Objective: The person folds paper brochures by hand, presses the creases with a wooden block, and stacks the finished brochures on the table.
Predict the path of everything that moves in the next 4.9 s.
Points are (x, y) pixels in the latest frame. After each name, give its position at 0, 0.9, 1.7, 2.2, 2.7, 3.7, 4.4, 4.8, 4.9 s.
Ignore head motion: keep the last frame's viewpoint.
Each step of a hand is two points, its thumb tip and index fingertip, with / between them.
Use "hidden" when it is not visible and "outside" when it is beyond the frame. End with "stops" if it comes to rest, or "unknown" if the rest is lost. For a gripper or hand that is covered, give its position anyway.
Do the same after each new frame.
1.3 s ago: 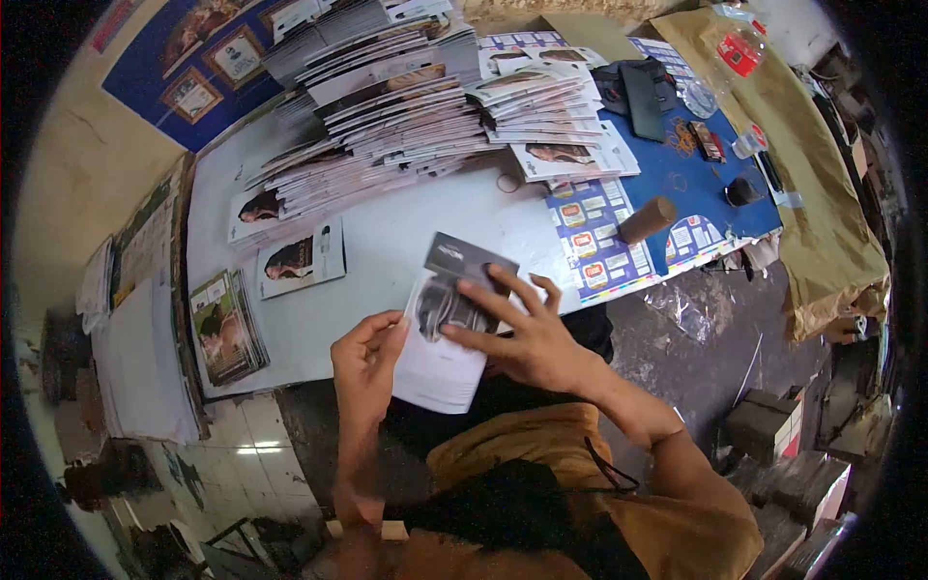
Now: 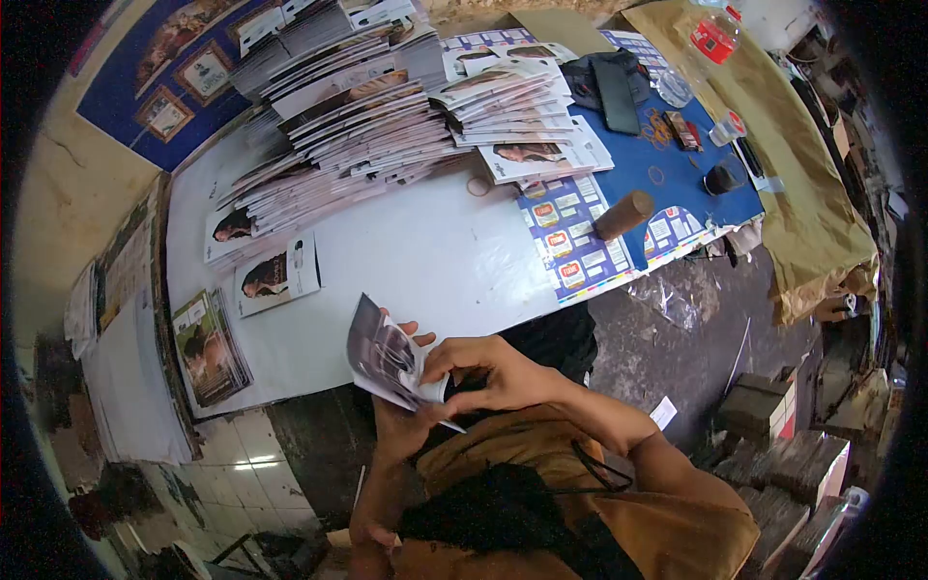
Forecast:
printed paper brochure: (394, 362) (461, 347) (416, 278) (401, 293) (398, 294) (398, 294) (406, 294) stops
wooden block: (624, 215) (624, 215) (624, 215) (624, 215) (624, 215) (624, 215) (619, 208) (413, 286) (401, 235)
left hand: (447, 405)/(384, 321) (427, 408)/(423, 328) (450, 328)/(421, 273) (387, 320)/(369, 292) (385, 325)/(369, 293) (386, 329)/(377, 294) stops
right hand: (445, 409)/(430, 382) (525, 318)/(482, 283) (454, 314)/(445, 263) (425, 329)/(406, 288) (416, 330)/(400, 290) (418, 331)/(401, 291) (607, 215)/(632, 189) (430, 295)/(396, 273) (412, 255)/(383, 233)

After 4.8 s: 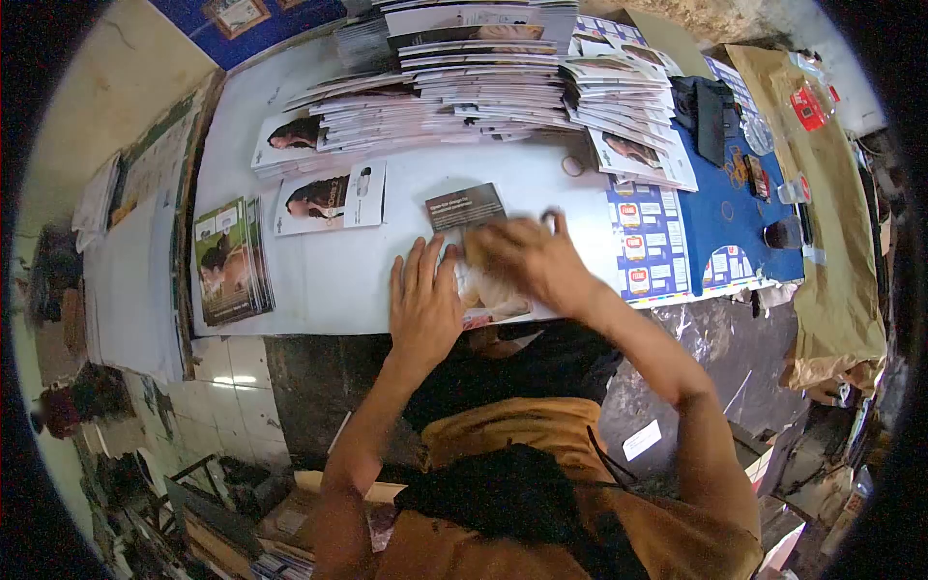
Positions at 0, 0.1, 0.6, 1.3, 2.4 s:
printed paper brochure: (476, 255) (480, 260) (480, 256) (229, 263) (229, 263)
wooden block: (496, 249) (496, 192) (544, 323) (641, 223) (730, 259)
printed paper brochure: (329, 199) (329, 199) (329, 199) (338, 201) (469, 254)
left hand: (451, 288)/(449, 249) (451, 287)/(449, 249) (467, 282)/(470, 238) (317, 241)/(328, 228) (425, 288)/(430, 278)
right hand: (507, 262)/(479, 231) (498, 216)/(475, 185) (550, 336)/(526, 306) (640, 237)/(653, 213) (603, 331)/(651, 282)

